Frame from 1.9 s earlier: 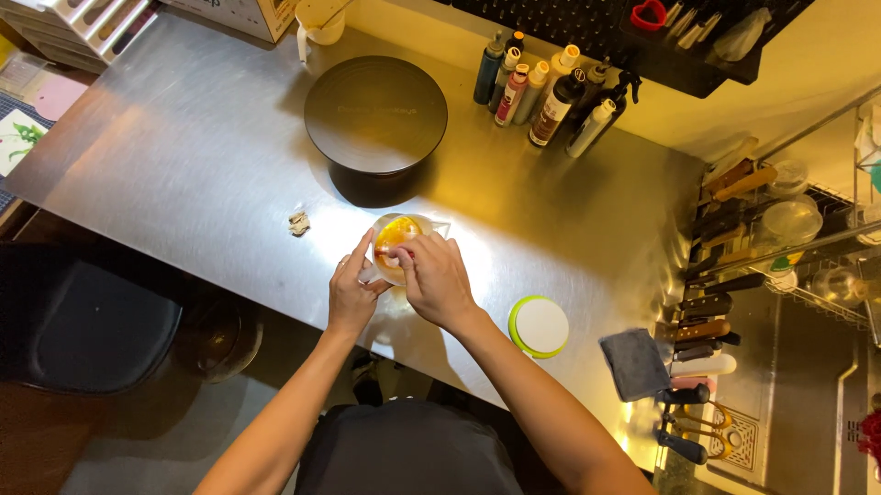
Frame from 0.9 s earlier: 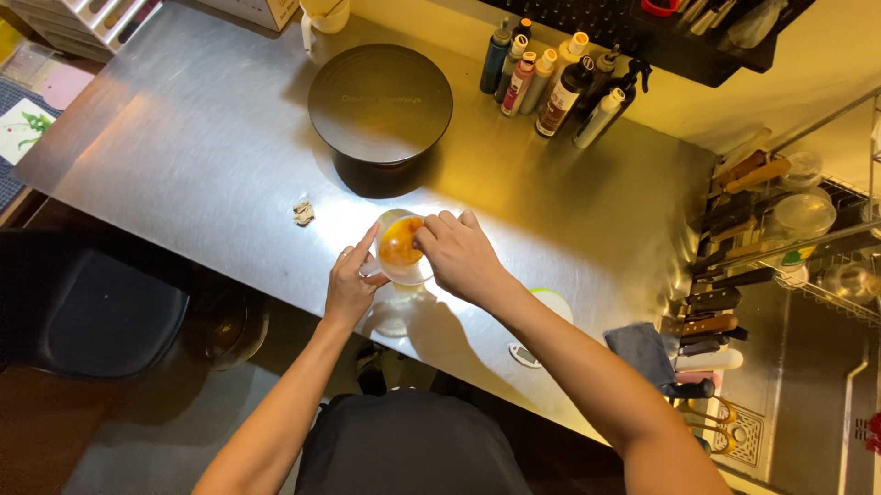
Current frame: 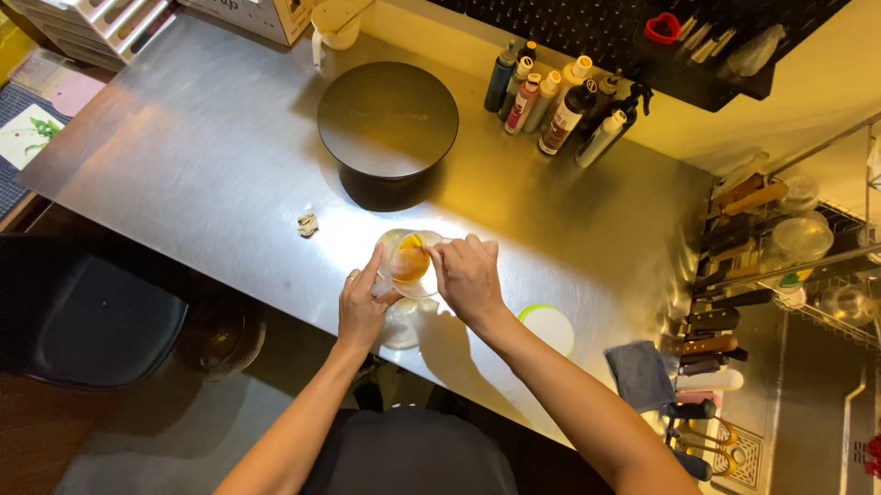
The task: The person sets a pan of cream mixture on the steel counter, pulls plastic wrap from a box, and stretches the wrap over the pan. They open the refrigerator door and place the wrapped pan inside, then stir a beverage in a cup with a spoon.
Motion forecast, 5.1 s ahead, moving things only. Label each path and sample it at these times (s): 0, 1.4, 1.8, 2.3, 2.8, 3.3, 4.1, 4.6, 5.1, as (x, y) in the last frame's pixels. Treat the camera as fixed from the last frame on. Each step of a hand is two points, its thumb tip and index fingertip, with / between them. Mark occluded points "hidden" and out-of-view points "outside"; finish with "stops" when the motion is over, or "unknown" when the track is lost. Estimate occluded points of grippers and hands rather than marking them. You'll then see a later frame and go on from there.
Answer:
clear plastic measuring cup: (410, 263) (412, 267) (413, 263) (414, 263) (421, 270) (422, 274) (421, 278) (411, 280) (391, 263)
thin red stirring spoon: (420, 247) (410, 260) (424, 268) (428, 268) (431, 254) (431, 281) (443, 276) (422, 291) hidden
left hand: (402, 297)/(380, 243) (410, 300)/(386, 254) (408, 300)/(386, 253) (408, 297)/(385, 251) (409, 299)/(394, 249) (406, 301)/(397, 251) (407, 306)/(397, 254) (397, 309)/(379, 261) (398, 296)/(363, 261)
right hand: (427, 253)/(430, 252) (418, 249)/(416, 257) (427, 253)/(430, 260) (437, 260)/(436, 265) (452, 264)/(450, 264) (446, 281)/(445, 281) (464, 282)/(462, 282) (438, 298)/(437, 297) (401, 241)/(412, 249)

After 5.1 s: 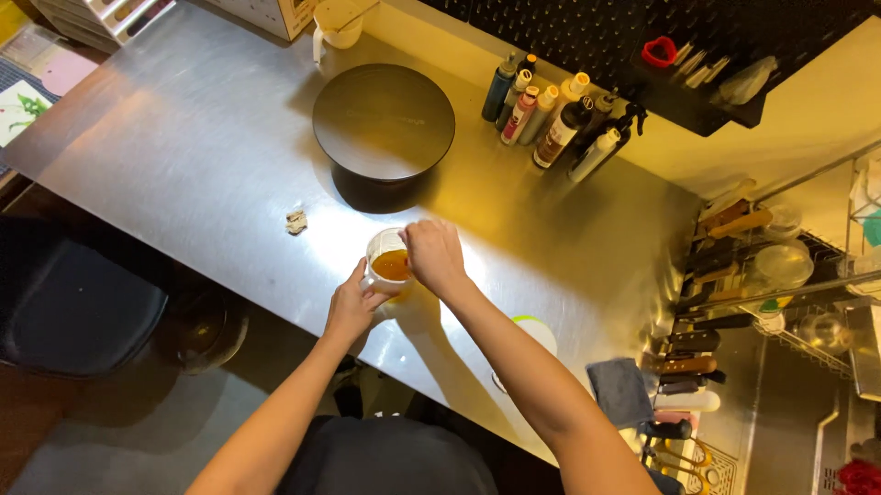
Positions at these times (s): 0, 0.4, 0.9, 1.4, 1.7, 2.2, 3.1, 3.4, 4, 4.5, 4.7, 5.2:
clear plastic measuring cup: (390, 261) (381, 262) (379, 267) (381, 273) (382, 283) (395, 292) (397, 290) (395, 290) (410, 285) (417, 272) (421, 265) (422, 266)
thin red stirring spoon: hidden hidden hidden hidden hidden hidden (409, 303) (403, 312) (437, 290) (431, 261) (434, 274) (435, 278)
left hand: (393, 295)/(361, 258) (379, 296)/(374, 264) (381, 297)/(367, 264) (382, 302)/(370, 267) (385, 306)/(373, 267) (382, 322)/(374, 268) (383, 325)/(367, 271) (385, 322)/(360, 269) (399, 321)/(382, 266) (412, 302)/(383, 254) (415, 293)/(385, 249) (408, 293)/(388, 252)
right hand: (401, 240)/(411, 249) (380, 238)/(390, 244) (373, 241)/(383, 245) (384, 261)/(388, 265) (395, 278)/(393, 274) (398, 295)/(398, 292) (410, 317)/(410, 314) (417, 328)/(415, 328) (457, 306)/(453, 304) (451, 262)/(447, 261) (452, 259)/(448, 266) (460, 260)/(455, 270)

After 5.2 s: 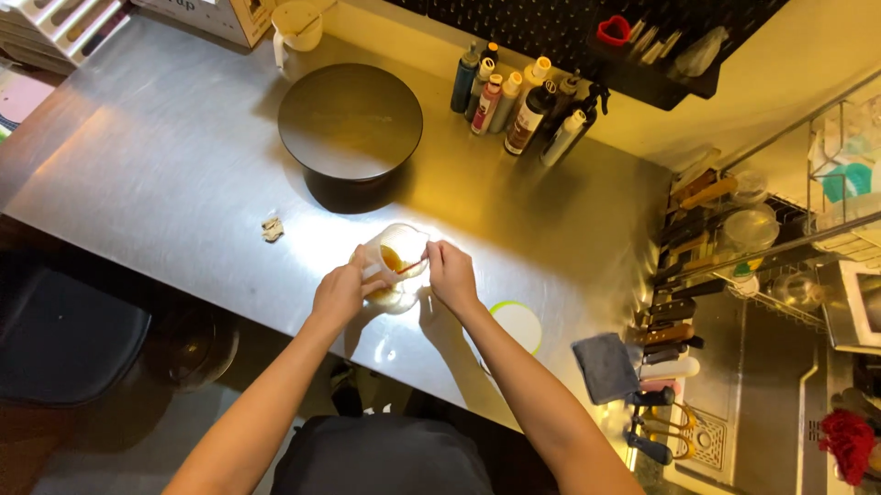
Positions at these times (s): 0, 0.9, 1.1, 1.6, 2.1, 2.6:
clear plastic measuring cup: (395, 256) (370, 265) (369, 268) (379, 278) stops
crumpled paper wad: (273, 228) (273, 228) (273, 228) (274, 240) (218, 223) (164, 205)
left hand: (382, 283)/(358, 245) (360, 289)/(353, 254) (356, 293)/(351, 254) (255, 245)/(252, 221) (224, 243)/(229, 238) (134, 204)/(133, 197)
right hand: (430, 245)/(427, 256) (363, 244)/(370, 249) (356, 247)/(365, 252) (433, 264)/(443, 256) (252, 317)/(257, 322) (271, 322)/(271, 329)

